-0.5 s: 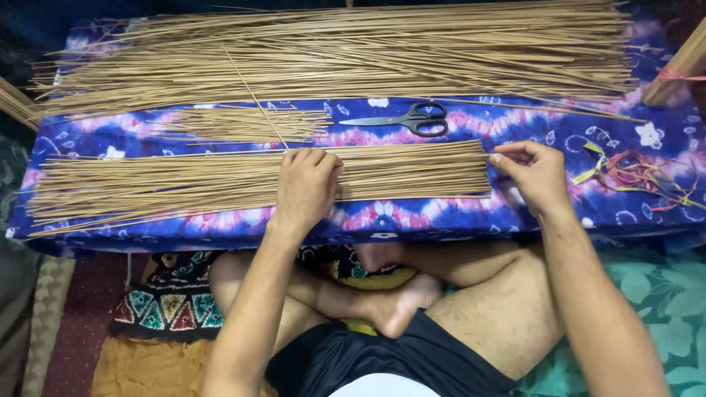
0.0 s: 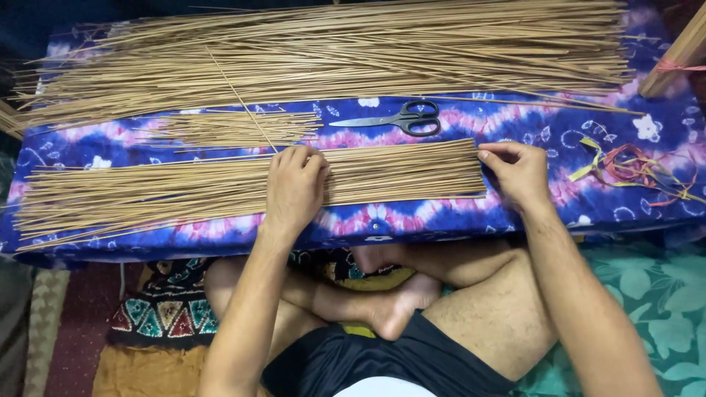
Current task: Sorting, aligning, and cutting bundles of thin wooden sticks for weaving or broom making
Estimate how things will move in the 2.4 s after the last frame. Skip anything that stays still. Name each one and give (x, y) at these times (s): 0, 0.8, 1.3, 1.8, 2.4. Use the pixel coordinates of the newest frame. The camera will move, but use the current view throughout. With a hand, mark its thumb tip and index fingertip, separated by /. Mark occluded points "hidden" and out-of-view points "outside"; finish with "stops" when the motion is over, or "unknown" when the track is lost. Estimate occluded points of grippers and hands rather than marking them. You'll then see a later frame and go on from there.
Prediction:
right hand: (480, 156)/(483, 147) (452, 189)/(483, 148) (478, 207)/(499, 150) (481, 197)/(494, 160) (465, 207)/(486, 166)

